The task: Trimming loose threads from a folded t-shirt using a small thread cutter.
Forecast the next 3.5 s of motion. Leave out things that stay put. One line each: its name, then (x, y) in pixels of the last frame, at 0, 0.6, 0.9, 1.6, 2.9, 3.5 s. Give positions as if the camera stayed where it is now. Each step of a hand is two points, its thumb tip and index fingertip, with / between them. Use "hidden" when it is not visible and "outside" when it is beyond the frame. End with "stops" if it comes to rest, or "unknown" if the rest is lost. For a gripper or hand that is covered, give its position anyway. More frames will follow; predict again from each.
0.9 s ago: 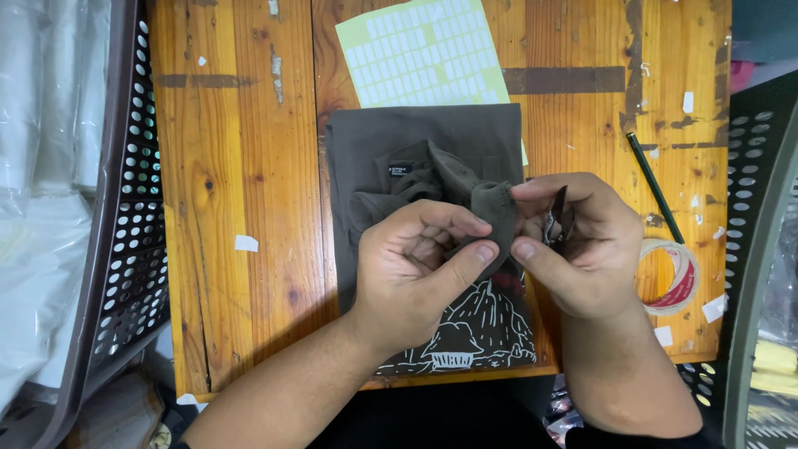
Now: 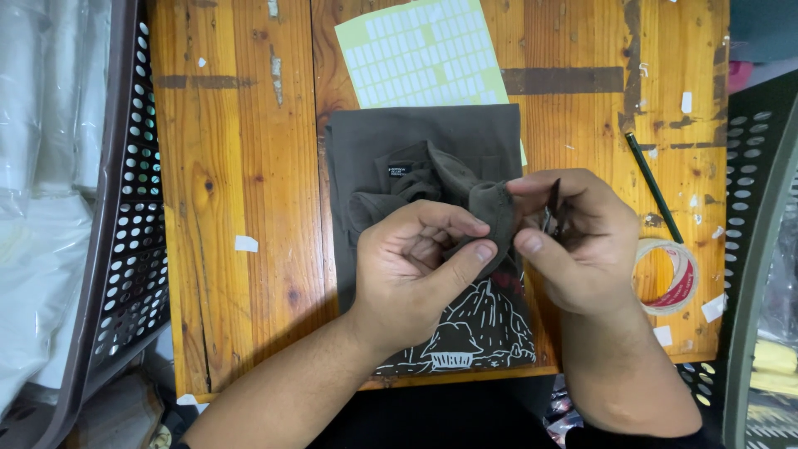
dark gray printed t-shirt: (430, 231) (436, 252) (424, 259) (415, 266) (471, 248) (522, 228)
small thread cutter: (552, 210) (560, 133) (556, 127) (534, 195) (553, 176) (642, 148)
left hand: (489, 248)/(482, 231) (479, 225)/(460, 194) (485, 242)/(461, 199) (450, 207)/(467, 189) (466, 199)/(469, 190) (516, 204)/(525, 186)
right hand: (518, 230)/(522, 188) (541, 139)/(550, 94) (540, 129)/(563, 82) (482, 206)/(502, 154) (527, 172)/(538, 132) (623, 145)/(628, 133)

